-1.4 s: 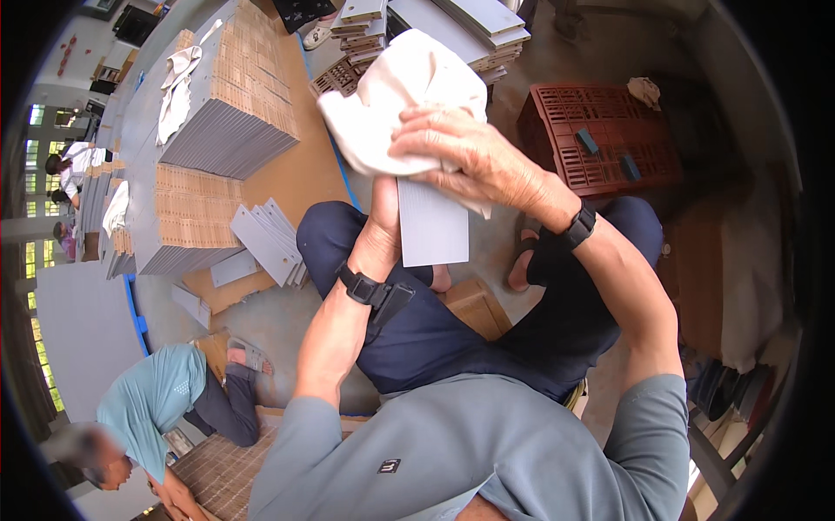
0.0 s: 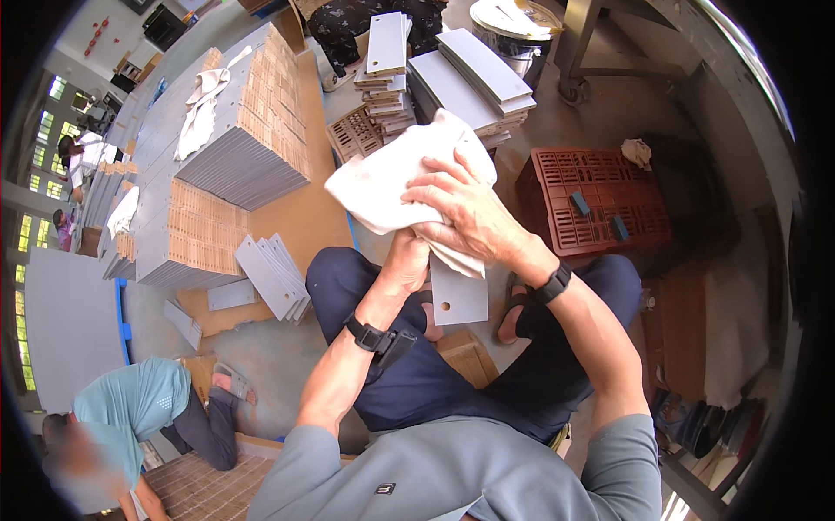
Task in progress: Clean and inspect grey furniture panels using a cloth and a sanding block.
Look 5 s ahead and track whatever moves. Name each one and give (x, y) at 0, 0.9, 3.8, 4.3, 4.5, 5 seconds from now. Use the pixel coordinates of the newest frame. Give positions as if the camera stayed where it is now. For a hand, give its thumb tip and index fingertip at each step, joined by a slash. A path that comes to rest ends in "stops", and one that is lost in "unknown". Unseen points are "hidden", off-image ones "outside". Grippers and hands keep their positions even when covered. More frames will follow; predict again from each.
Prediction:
grey panel with two holes: (453, 254) (439, 244) (258, 259) (241, 294) (253, 291) (278, 273)
white cleaning cloth: (407, 180) (437, 145) (638, 199) (699, 225) (697, 251) (666, 210)
left hand: (440, 214)/(444, 196) (407, 197)/(447, 188) (244, 227)/(254, 218) (244, 274)/(241, 258) (273, 269)/(266, 277) (312, 297)/(310, 272)
right hand: (428, 218)/(418, 185) (442, 161)/(446, 131) (719, 189)/(724, 169) (751, 194)/(747, 175) (734, 223)/(733, 216) (673, 218)/(678, 197)

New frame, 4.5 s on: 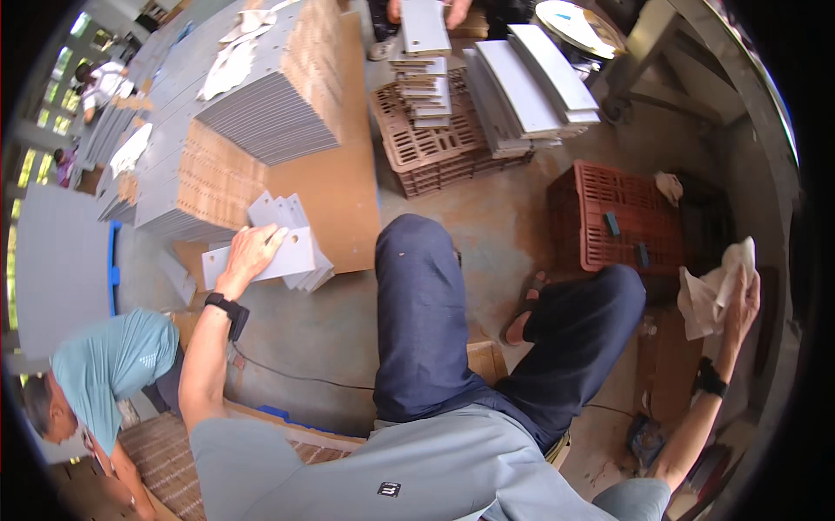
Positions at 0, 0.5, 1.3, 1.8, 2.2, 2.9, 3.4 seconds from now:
grey panel with two holes: (261, 258) (289, 240) (284, 245) stops
white cleaning cloth: (714, 289) (687, 242) (647, 219) (660, 233) (651, 231) (661, 227) (661, 227)
left hand: (282, 235)/(271, 242) (320, 269)/(320, 242) (307, 272)/(306, 256) (292, 265)/(292, 248) (289, 254)/(276, 224) (275, 232)/(242, 220) (302, 76)/(304, 86)
right hand: (742, 269)/(741, 261) (684, 247)/(692, 229) (655, 245)/(663, 223) (687, 246)/(688, 223) (658, 256)/(665, 235) (674, 206)/(688, 187) (494, 36)/(488, 24)

